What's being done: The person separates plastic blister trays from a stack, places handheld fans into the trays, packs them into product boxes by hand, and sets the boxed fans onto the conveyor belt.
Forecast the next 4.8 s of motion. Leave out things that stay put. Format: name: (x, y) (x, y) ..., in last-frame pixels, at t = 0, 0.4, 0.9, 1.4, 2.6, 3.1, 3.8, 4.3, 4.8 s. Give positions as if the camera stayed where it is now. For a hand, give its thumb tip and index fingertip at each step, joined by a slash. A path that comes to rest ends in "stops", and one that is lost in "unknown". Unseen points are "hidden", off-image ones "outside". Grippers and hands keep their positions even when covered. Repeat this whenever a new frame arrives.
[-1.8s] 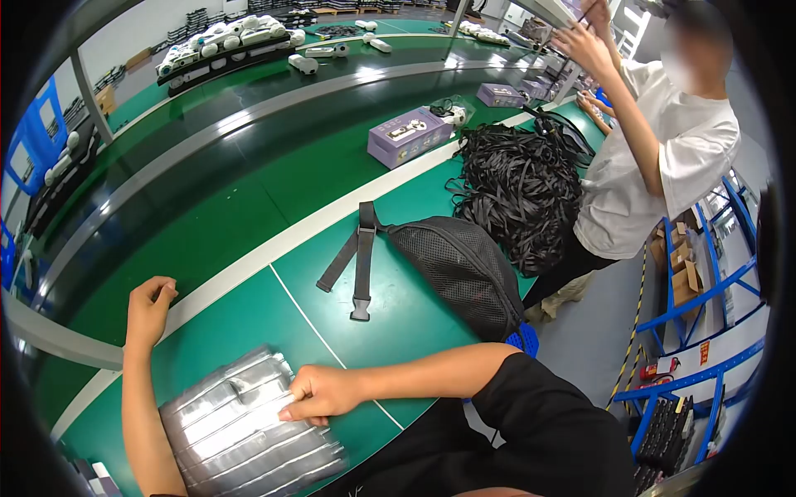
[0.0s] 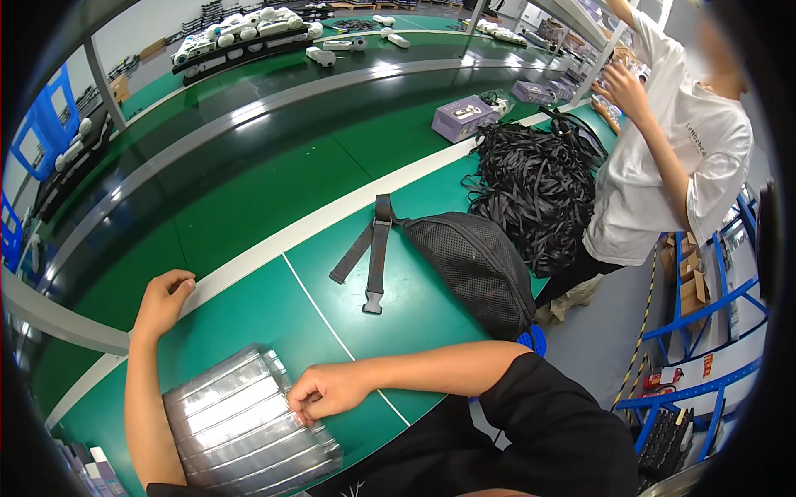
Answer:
stack of clear ribbed plastic packaging: (246, 425) (256, 418) (273, 404) (280, 398) hidden hidden (247, 437) stops
right hand: (308, 418)/(307, 425) (300, 422)/(309, 428) (277, 423)/(286, 433) (272, 413)/(284, 423) unknown

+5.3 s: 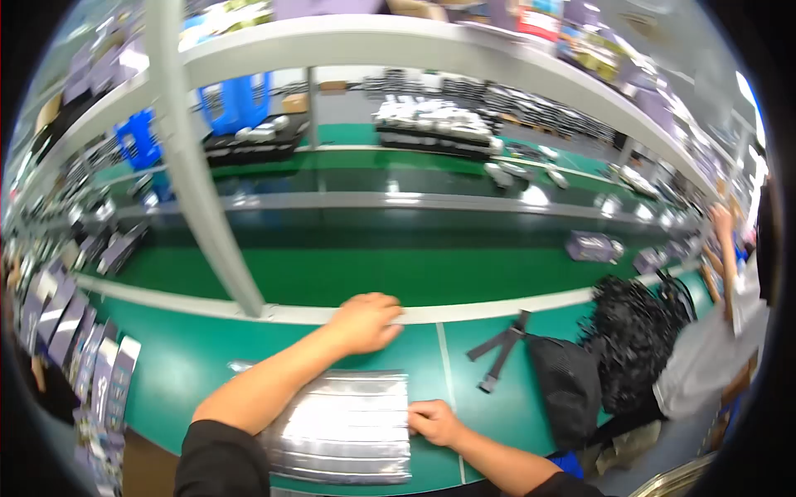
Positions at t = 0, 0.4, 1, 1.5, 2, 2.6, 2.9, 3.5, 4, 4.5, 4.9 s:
stack of clear ribbed plastic packaging: (330, 425) (336, 429) (327, 427) (338, 422) (342, 417) (334, 424) (308, 434) (264, 377) (290, 387) (348, 417) (371, 416)
left hand: (397, 329)/(398, 314) (386, 333)/(387, 315) (387, 324)/(390, 303) (381, 328)/(384, 310) (386, 337)/(391, 319) (377, 309)/(383, 298) (225, 337)/(218, 329) (344, 435)/(348, 427) (430, 367)/(442, 347) (442, 377)/(444, 356) (441, 381)/(442, 359)
right hand: (403, 416)/(403, 425) (419, 420)/(418, 426) (408, 421)/(405, 422) (405, 415)/(397, 420) (402, 424)/(403, 431) (410, 430)/(404, 435) (402, 446)/(398, 451) (416, 409)/(426, 421) (413, 406)/(420, 415) (416, 401)/(413, 408) (421, 401)/(419, 409)

